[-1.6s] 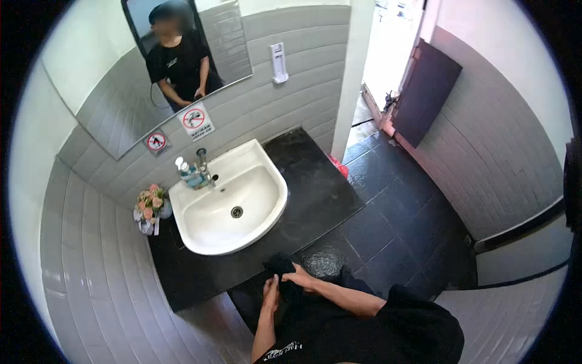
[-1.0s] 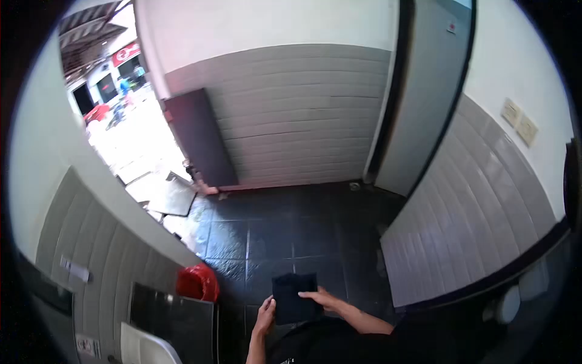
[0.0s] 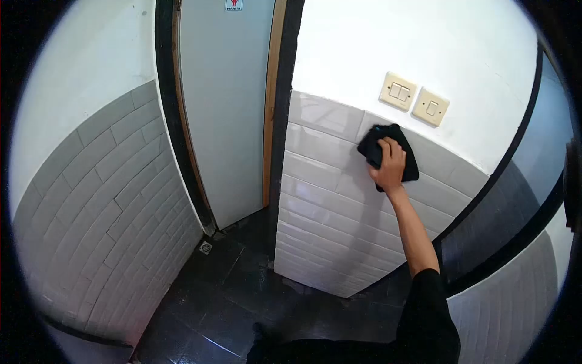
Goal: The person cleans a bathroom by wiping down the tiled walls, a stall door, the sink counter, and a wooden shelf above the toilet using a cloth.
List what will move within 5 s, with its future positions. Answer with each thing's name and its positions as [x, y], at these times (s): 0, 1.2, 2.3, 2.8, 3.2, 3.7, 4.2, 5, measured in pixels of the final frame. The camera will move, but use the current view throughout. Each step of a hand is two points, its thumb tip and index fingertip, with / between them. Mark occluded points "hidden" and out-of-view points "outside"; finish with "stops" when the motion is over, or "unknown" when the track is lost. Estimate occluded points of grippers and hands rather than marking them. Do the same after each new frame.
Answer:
black cleaning cloth: [388, 155] [460, 183] [320, 156] [359, 187] [455, 224] [391, 222] [307, 161] [428, 237]
left hand: [243, 358]/[243, 358] [280, 313]/[282, 315] [270, 148]/[271, 148] [267, 150]/[265, 150] [259, 149]/[262, 146] [265, 150]/[270, 145] [271, 150]/[277, 154] [267, 149]/[262, 149]
right hand: [372, 162]/[379, 141] [448, 186]/[465, 172] [312, 160]/[310, 141] [355, 191]/[348, 178] [448, 220]/[462, 216] [380, 216]/[389, 212] [295, 162]/[301, 149] [440, 234]/[443, 243]

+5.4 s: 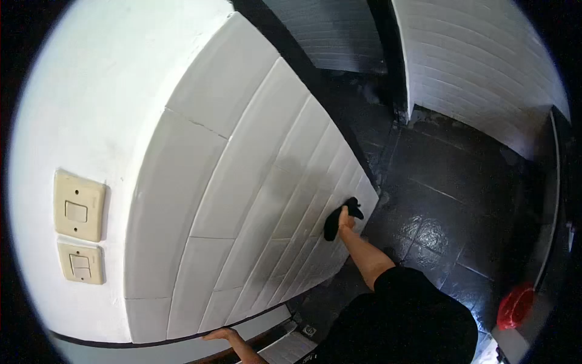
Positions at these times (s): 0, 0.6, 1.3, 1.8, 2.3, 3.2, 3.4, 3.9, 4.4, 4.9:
black cleaning cloth: [340, 218] [304, 169] outside outside outside outside outside outside stops
left hand: [200, 338]/[200, 332] [212, 325]/[207, 323] outside outside outside outside outside outside stops
right hand: [344, 203]/[350, 214] [293, 160]/[308, 145] outside/[168, 362] outside outside outside outside outside outside outside

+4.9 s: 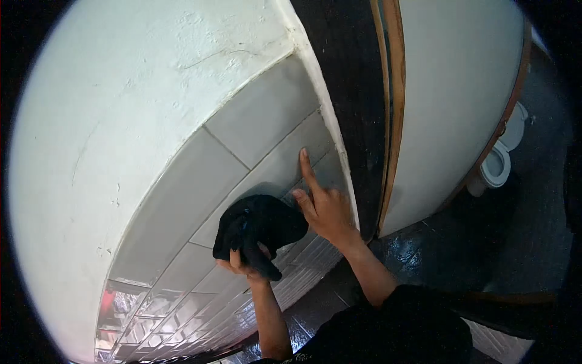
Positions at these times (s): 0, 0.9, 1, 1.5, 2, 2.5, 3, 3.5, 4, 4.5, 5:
black cleaning cloth: [257, 232] [258, 232] [259, 232] [255, 232] [260, 231] [273, 216] [240, 165] [165, 279] [146, 330] [131, 346] [139, 350]
left hand: [258, 239]/[233, 243] [256, 238]/[234, 243] [255, 238]/[233, 243] [257, 239]/[236, 245] [259, 238]/[235, 245] [275, 234]/[254, 224] [169, 305]/[152, 311] [182, 314]/[166, 318] outside outside outside
right hand: [293, 191]/[307, 150] [300, 187]/[308, 152] [300, 186]/[309, 152] [280, 201]/[298, 152] [301, 195]/[313, 149] [291, 238]/[287, 204] [228, 195]/[265, 116] [173, 300]/[144, 276] [151, 334]/[129, 326] [137, 350]/[119, 348] [144, 357]/[129, 356]

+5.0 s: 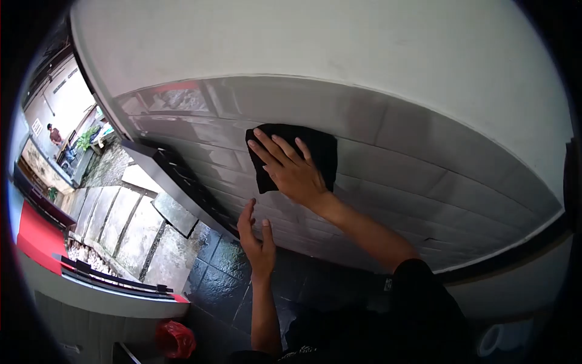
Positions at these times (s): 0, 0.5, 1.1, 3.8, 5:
black cleaning cloth: [293, 158] [492, 205] [506, 240] [485, 254] [448, 327]
left hand: [265, 219]/[251, 202] [467, 233]/[465, 205] [465, 196]/[460, 181] [407, 177]/[388, 156] [488, 242]/[494, 229]
right hand: [268, 169]/[254, 143] [477, 210]/[484, 194] [508, 239]/[512, 238] [500, 248]/[490, 260] [456, 332]/[451, 323]

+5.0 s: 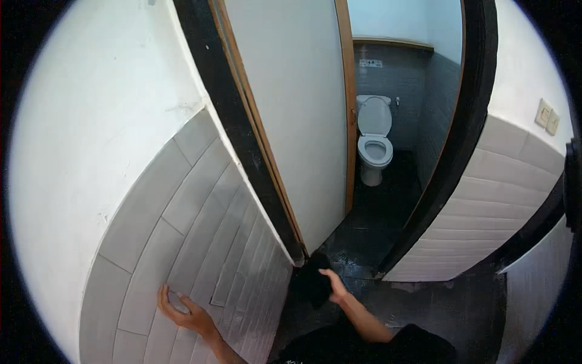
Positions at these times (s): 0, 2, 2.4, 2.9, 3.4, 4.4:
black cleaning cloth: [314, 278] hidden [298, 43] [268, 41] [277, 11] [282, 39]
grey stall door with wooden trim: [305, 114] hidden [263, 46] [265, 47] [244, 67] [272, 65]

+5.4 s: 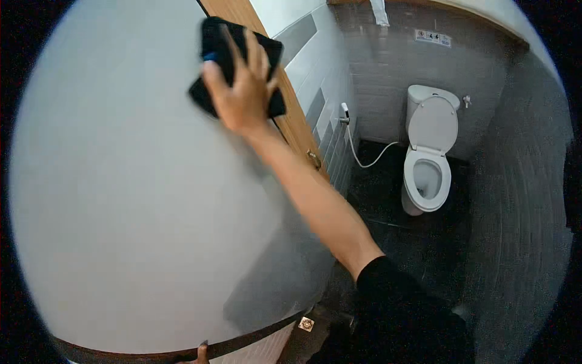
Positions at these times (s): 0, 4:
black cleaning cloth: [238, 71] [197, 294]
grey stall door with wooden trim: [168, 191] [127, 184]
left hand: [204, 341]/outside [203, 336]/[161, 340]
right hand: [202, 68]/[227, 37] [175, 336]/[155, 316]

